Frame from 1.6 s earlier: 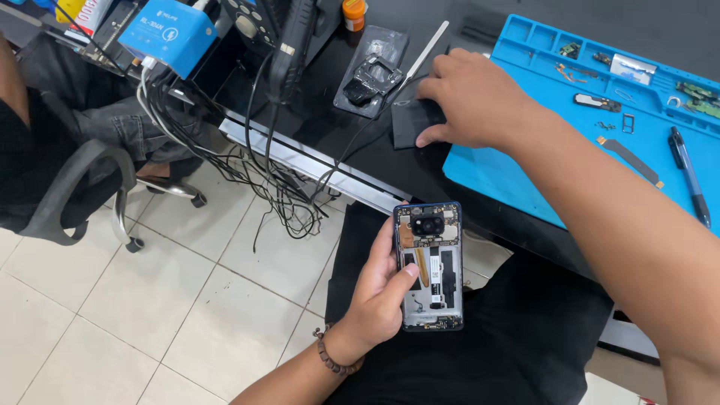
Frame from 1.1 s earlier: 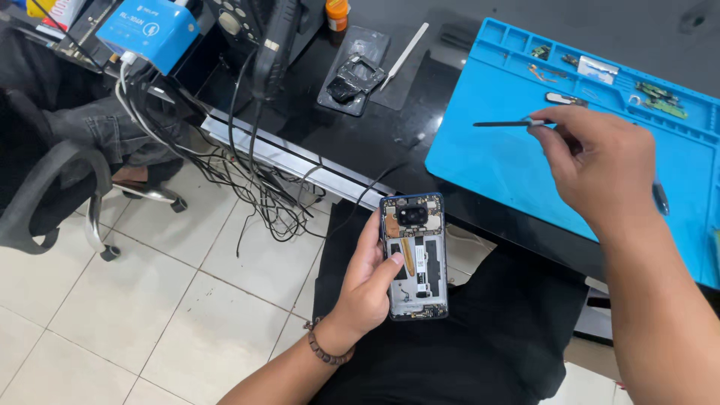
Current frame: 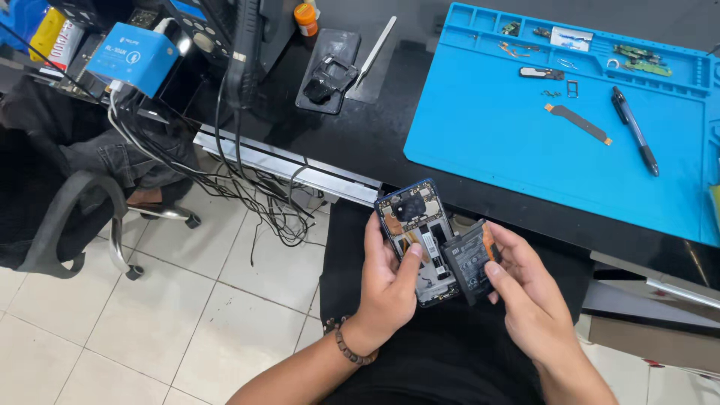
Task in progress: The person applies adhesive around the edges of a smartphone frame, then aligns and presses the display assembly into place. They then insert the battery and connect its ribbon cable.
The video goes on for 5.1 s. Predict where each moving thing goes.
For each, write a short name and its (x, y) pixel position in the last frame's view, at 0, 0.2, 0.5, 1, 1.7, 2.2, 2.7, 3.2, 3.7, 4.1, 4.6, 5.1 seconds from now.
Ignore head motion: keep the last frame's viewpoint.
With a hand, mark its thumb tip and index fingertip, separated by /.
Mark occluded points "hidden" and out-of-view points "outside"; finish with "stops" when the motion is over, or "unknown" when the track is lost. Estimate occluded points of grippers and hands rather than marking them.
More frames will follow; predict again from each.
opened blue smartphone: (419, 243) (420, 240) (426, 237) (424, 236) (494, 175) (519, 129) (511, 132) stops
black phone battery: (472, 262) (454, 262) (437, 255) (434, 253) (507, 172) (533, 115) (521, 111) stops
left hand: (416, 244)/(394, 202) (412, 248)/(395, 200) (414, 247)/(395, 200) (420, 246)/(394, 197) (493, 165)/(478, 123) (517, 131)/(494, 90) (503, 103)/(505, 92) (504, 106)/(502, 96) (504, 108)/(501, 103) (504, 103)/(506, 84) (502, 105)/(505, 81) (505, 100)/(503, 78)
right hand: (491, 266)/(487, 225) (471, 268)/(469, 225) (459, 264)/(460, 231) (443, 276)/(461, 225) (523, 195)/(517, 194) (544, 155)/(534, 147) (527, 157)/(518, 158) (525, 155)/(518, 159) (524, 157)/(520, 165) stops

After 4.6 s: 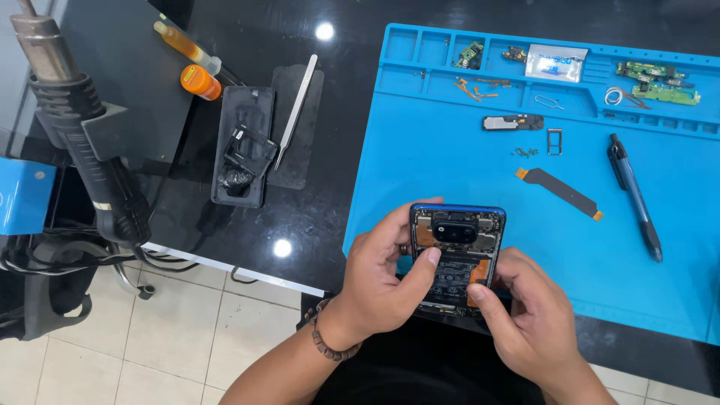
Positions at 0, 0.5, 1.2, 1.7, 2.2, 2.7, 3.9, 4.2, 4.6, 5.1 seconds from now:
opened blue smartphone: (453, 264) (454, 264) (455, 258) (431, 261) (424, 253) (425, 239) (401, 245) (400, 251) stops
black phone battery: (453, 280) (453, 280) (453, 278) (443, 284) (439, 275) (444, 257) (421, 248) (415, 255) stops
black ribbon cable with orange ends: (560, 191) (560, 191) (560, 191) (560, 191) (561, 190) (556, 190) (450, 236) (419, 238) (420, 243) (421, 245)
left hand: (435, 249)/(442, 203) (435, 250)/(438, 199) (439, 243)/(444, 213) (422, 273)/(412, 213) (411, 264)/(388, 215) (408, 248)/(378, 197) (364, 237)/(361, 194) (371, 245)/(368, 217) (377, 244)/(370, 219) (380, 241)/(371, 219)
right hand: (476, 284)/(471, 282) (476, 284)/(474, 285) (480, 282)/(476, 279) (471, 279)/(459, 269) (573, 210)/(596, 191) (571, 210)/(586, 209) (453, 259)/(451, 229) (427, 272)/(425, 249) (432, 273)/(426, 254) (431, 272)/(428, 254)

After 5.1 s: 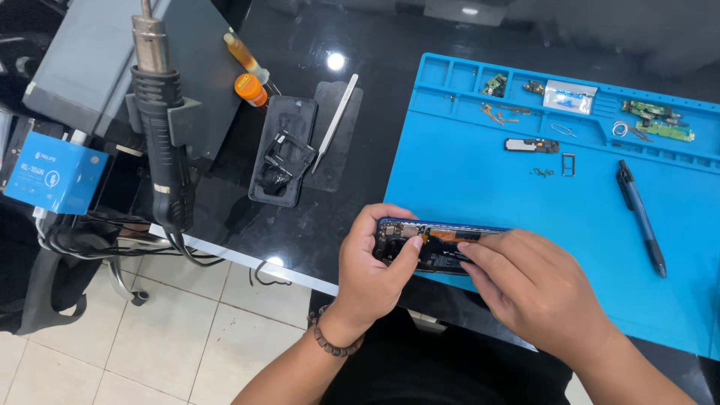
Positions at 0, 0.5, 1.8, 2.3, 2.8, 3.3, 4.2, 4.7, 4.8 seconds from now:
opened blue smartphone: (439, 247) (443, 248) (437, 248) (437, 247) (501, 253) (494, 239) (480, 238) (487, 238) (490, 242)
black phone battery: (452, 251) (454, 252) (447, 255) (449, 254) (511, 258) (499, 242) stops
black ribbon cable with orange ends: (452, 244) (453, 246) (449, 249) (451, 247) (516, 248) (502, 232) stops
black and silver speaker module: (532, 145) (532, 145) (532, 145) (532, 145) (532, 145) (532, 145) (525, 143) (546, 139) (565, 179)
left hand: (416, 237)/(409, 217) (416, 238)/(410, 220) (401, 236)/(391, 220) (405, 234)/(394, 214) (481, 239)/(477, 214) (460, 267)/(473, 194) (440, 258)/(450, 197) (450, 261)/(458, 198) (459, 265)/(467, 206)
right hand: (463, 267)/(462, 250) (465, 267)/(464, 249) (504, 253)/(499, 233) (503, 251)/(502, 218) (510, 293)/(536, 227) (496, 282)/(520, 216) (524, 146)/(528, 135) (553, 143)/(550, 130) (579, 187)/(553, 169)

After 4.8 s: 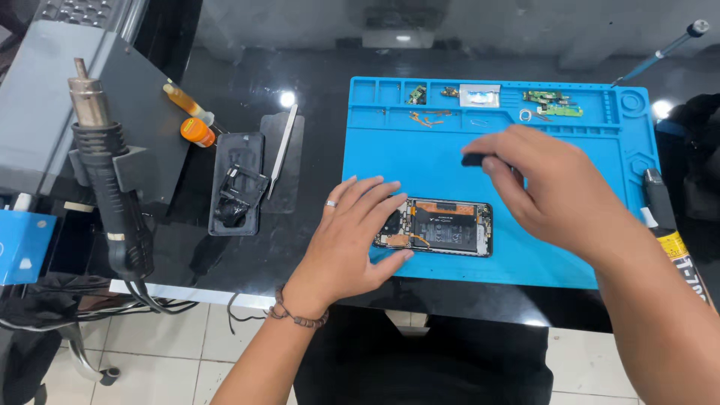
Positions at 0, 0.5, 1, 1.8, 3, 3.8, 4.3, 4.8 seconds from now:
opened blue smartphone: (433, 226) (438, 223) (438, 221) (435, 220) (437, 218) stops
black and silver speaker module: (479, 160) (496, 225) (491, 232) (488, 227) stops
left hand: (411, 253)/(407, 199) (473, 255)/(472, 227) (474, 251)/(472, 223) (472, 250)/(469, 220) (475, 247)/(472, 215) (477, 248)/(474, 219) (477, 231)/(479, 222) (475, 236)/(478, 223)
right hand: (490, 164)/(469, 154) (504, 226)/(498, 219) (496, 234)/(496, 214) (488, 221)/(490, 209) (489, 229)/(485, 205) (489, 237)/(484, 206) (490, 240)/(488, 209) (490, 241)/(490, 208)

